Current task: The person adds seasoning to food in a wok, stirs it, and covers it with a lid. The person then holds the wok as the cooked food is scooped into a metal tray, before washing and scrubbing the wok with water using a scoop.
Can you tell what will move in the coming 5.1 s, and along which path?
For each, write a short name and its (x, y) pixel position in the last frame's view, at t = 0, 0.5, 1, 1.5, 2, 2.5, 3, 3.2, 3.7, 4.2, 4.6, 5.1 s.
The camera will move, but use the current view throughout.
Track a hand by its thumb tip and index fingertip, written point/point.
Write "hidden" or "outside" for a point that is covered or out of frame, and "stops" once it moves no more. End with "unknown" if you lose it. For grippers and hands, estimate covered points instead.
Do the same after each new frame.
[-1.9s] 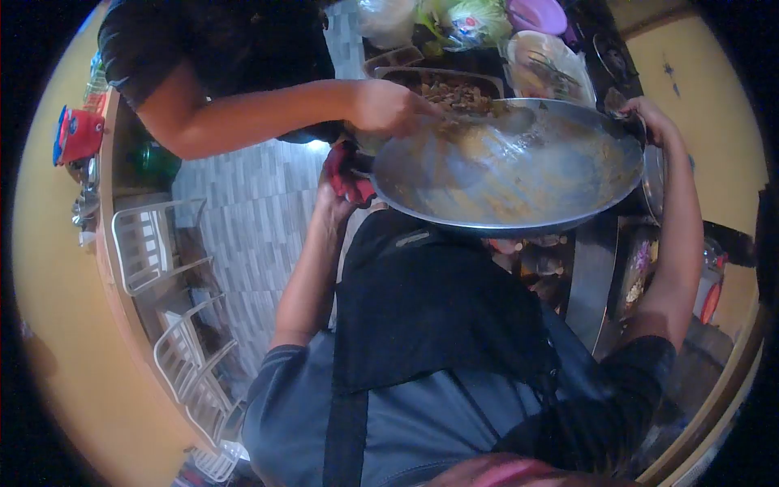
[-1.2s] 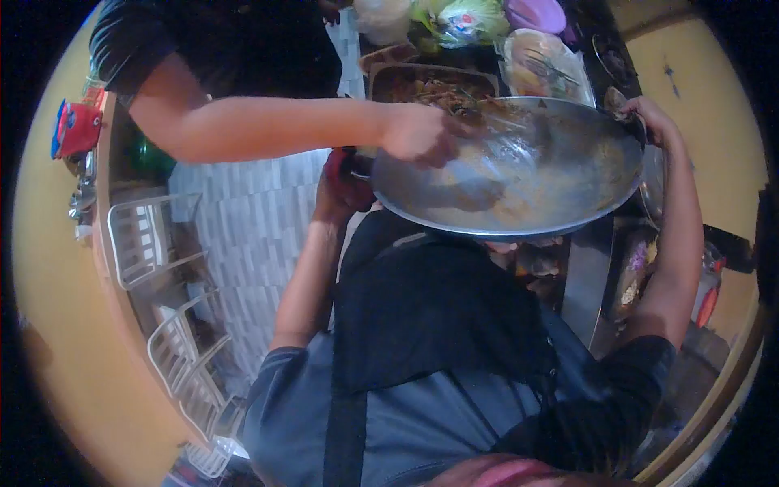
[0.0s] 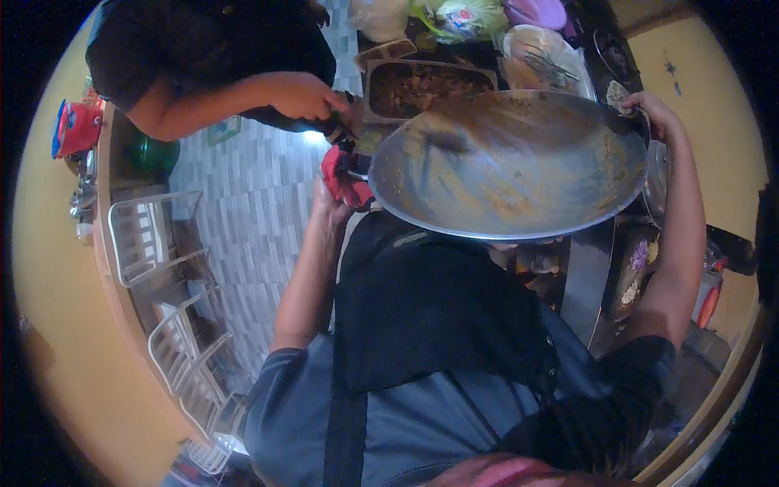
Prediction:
large metal wok: (508, 164) (507, 164) (508, 164) (507, 168) (509, 170) (511, 170) (511, 174) (511, 177) (511, 185) (507, 198) (498, 210) (520, 261)
red pot holder with teal trim: (344, 178) (345, 178) (344, 178) (344, 181) (345, 183) (347, 185) (347, 187) (347, 190) (348, 196) (344, 192) (350, 183) (415, 190)
round beige pot holder: (620, 100) (619, 98) (620, 98) (619, 101) (620, 102) (622, 102) (621, 106) (621, 110) (623, 116) (629, 142) (631, 197) (618, 328)
left hand: (331, 151)/(346, 146) (337, 154)/(353, 148) (334, 152)/(351, 147) (332, 156)/(349, 151) (337, 156)/(352, 154) (339, 157)/(355, 154) (338, 159)/(353, 156) (340, 162)/(354, 159) (336, 170)/(351, 165) (340, 163)/(359, 164) (353, 171)/(361, 170) (415, 170)/(421, 177)
right hand: (626, 103)/(625, 112) (625, 103)/(626, 113) (626, 102)/(624, 111) (625, 105)/(622, 114) (628, 108)/(628, 116) (631, 107)/(630, 117) (628, 108)/(630, 119) (628, 111)/(630, 122) (630, 118)/(631, 129) (634, 144)/(632, 152) (634, 194)/(627, 193) (624, 319)/(625, 310)

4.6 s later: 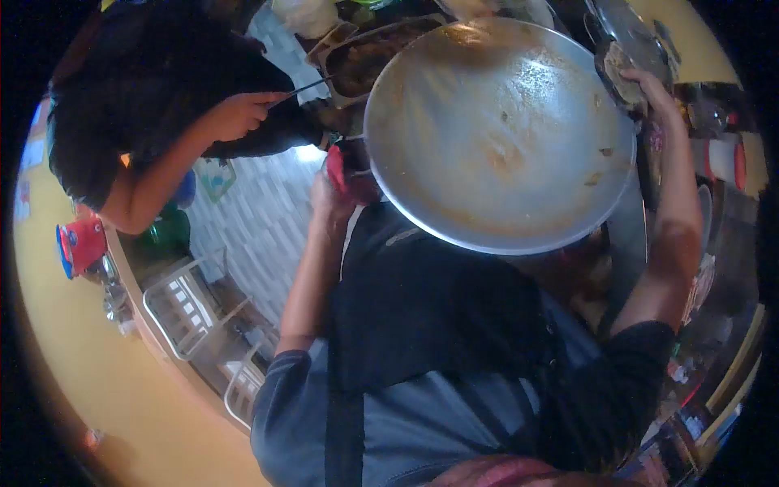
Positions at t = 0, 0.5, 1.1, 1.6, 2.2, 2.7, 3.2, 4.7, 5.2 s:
large metal wok: (500, 136) (545, 179) (556, 199) (623, 269) (627, 373) (646, 350) (654, 346) stops
red pot holder with teal trim: (349, 170) (415, 152) (432, 152) (538, 182) (621, 298) (600, 292) (588, 288) (413, 84) (570, 95)
round beige pot holder: (621, 75) (665, 215) (654, 258) (671, 358) (642, 436) (634, 404) hidden (624, 256) (619, 254)
left hand: (347, 158)/(355, 155) (406, 133)/(415, 138) (432, 142)/(439, 141) (557, 159)/(558, 156) (618, 296)/(631, 292) (609, 287)/(606, 278) (593, 280)/(589, 278) (419, 94)/(403, 71) (561, 84)/(566, 78)
right hand: (622, 71)/(616, 74) (668, 203)/(665, 195) (659, 247)/(658, 238) (675, 358)/(671, 356) (648, 436)/(645, 437) (632, 404)/(636, 406) (645, 353)/(652, 353) (622, 251)/(619, 248) (621, 247)/(618, 246)

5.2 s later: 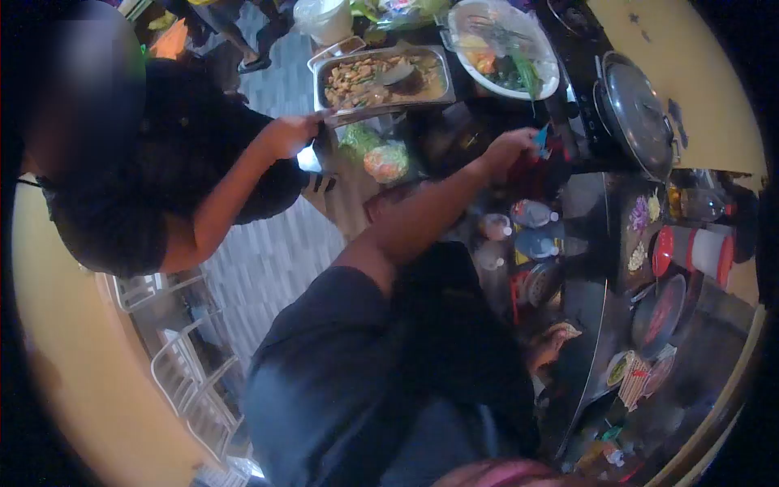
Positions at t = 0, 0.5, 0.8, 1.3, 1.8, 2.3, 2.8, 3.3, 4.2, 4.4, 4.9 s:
red pot holder with teal trim: (542, 162) (382, 230) (379, 228) (409, 240) (399, 231) (382, 204) (351, 132) (584, 315) (590, 422) (590, 425) (587, 442)
round beige pot holder: (560, 337) (543, 324) (518, 260) (532, 282) (536, 293) (536, 293) (532, 335) (514, 431) (536, 478) (565, 464) (553, 469)
long metal ladle: (362, 96) (362, 96) (362, 96) (362, 96) (362, 96) (362, 96) (399, 85) (616, 298) hidden hidden (601, 442)
left hand: (535, 148)/(544, 143) (380, 225)/(385, 210) (367, 204)/(378, 207) (405, 230)/(408, 219) (402, 225)/(405, 196) (389, 198)/(391, 169) (311, 147)/(313, 127) (570, 311)/(584, 299) (607, 422)/(606, 420) (604, 424)/(604, 422) (594, 442)/(596, 438)
right hand: (563, 331)/(562, 328) (557, 299)/(552, 288) (548, 268)/(541, 256) (552, 271)/(543, 258) (558, 285)/(548, 269) (561, 289)/(549, 272) (559, 358)/(551, 328) (517, 446)/(527, 430) (540, 483)/(540, 476) (567, 470)/(561, 463) (556, 468)/(556, 466)

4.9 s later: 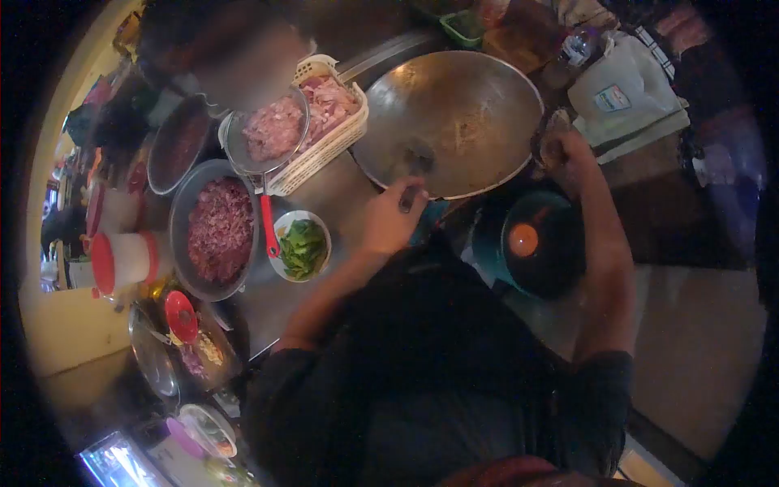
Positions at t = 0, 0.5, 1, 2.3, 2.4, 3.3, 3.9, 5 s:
red pot holder with teal trim: (426, 222) (420, 220) (340, 276) hidden hidden hidden hidden hidden
round beige pot holder: (555, 140) (553, 118) (411, 218) hidden hidden hidden hidden hidden
long metal ladle: (413, 180) (408, 156) hidden hidden hidden hidden hidden hidden
orange plastic water scoop: (523, 240) (523, 240) (523, 240) (523, 240) (523, 240) (531, 237) (562, 249) (573, 49)
left hand: (423, 193)/(417, 183) (409, 192)/(395, 173) (327, 269)/(320, 259) (295, 290)/(276, 280) (306, 294)/(288, 284) (394, 299)/(384, 293) (454, 269)/(450, 264) (465, 87)/(465, 84)
right hand: (550, 135)/(547, 132) (552, 112)/(559, 113) (405, 217)/(404, 195) (537, 225)/(539, 229) (535, 225)/(537, 229) (549, 230)/(545, 231) (580, 280)/(574, 274) (641, 76)/(616, 69)

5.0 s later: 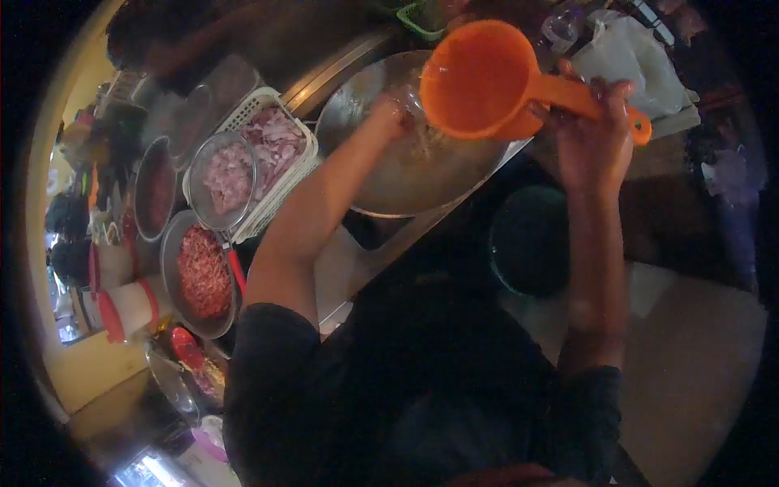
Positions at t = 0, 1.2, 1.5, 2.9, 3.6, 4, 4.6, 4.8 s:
orange plastic water scoop: (487, 83) (482, 64) (434, 76) (595, 221) (589, 200) (576, 187) stops
yellow sponge: hidden hidden hidden hidden (470, 32) (470, 93) (372, 75) (344, 127)
left hand: (415, 98)/(417, 92) (406, 141)/(412, 130) (409, 128)/(409, 127) (477, 38)/(482, 27) (475, 23)/(470, 24) (482, 95)/(472, 93) (395, 69)/(384, 70) (372, 124)/(360, 120)
right hand: (630, 85)/(592, 74) (620, 46)/(591, 43) (585, 43)/(558, 34) (643, 291)/(632, 281) (642, 263)/(635, 248) (637, 249)/(625, 244) (644, 256)/(636, 242) (648, 254)/(639, 240)

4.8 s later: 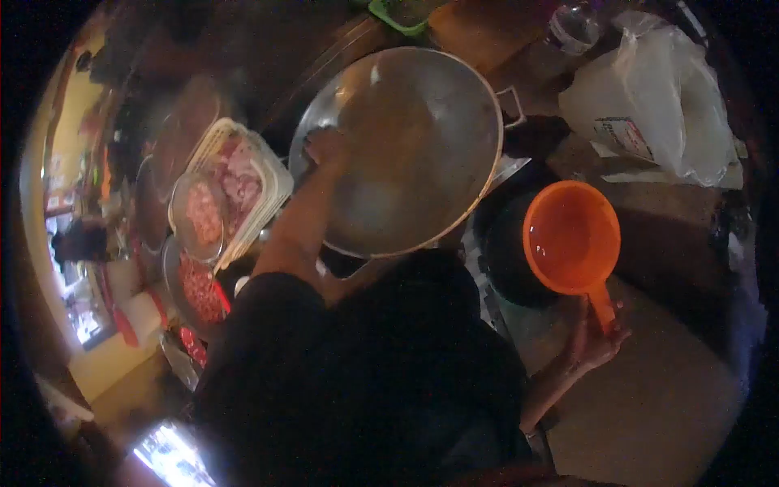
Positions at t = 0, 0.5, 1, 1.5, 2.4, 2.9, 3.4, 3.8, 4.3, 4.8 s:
orange plastic water scoop: (572, 240) (552, 224) (440, 204) (366, 216) (582, 236) (540, 246) (530, 250) stops
yellow sponge: (316, 144) (319, 156) (375, 213) (347, 196) (445, 189) (459, 112) (470, 87) (477, 124) (411, 201) (393, 191)
dark brown rag: hidden hidden hidden hidden hidden (536, 135) (536, 135) (533, 138) (500, 139) (501, 138)
left hand: (347, 138)/(334, 134) (338, 164)/(335, 158) (358, 218)/(360, 213) (351, 203)/(351, 200) (429, 195)/(435, 186) (462, 124)/(459, 112) (468, 102)/(462, 88) (468, 126)/(468, 116) (405, 197)/(412, 192) (398, 182)/(398, 177)
right hand: (631, 335)/(624, 318) (645, 338)/(633, 321) (630, 271)/(595, 245) (471, 209)/(452, 207) (632, 324)/(622, 306) (554, 256)/(564, 253) (553, 176)/(573, 174) (539, 142)/(551, 134) (489, 148)/(506, 141) (493, 149)/(510, 138)

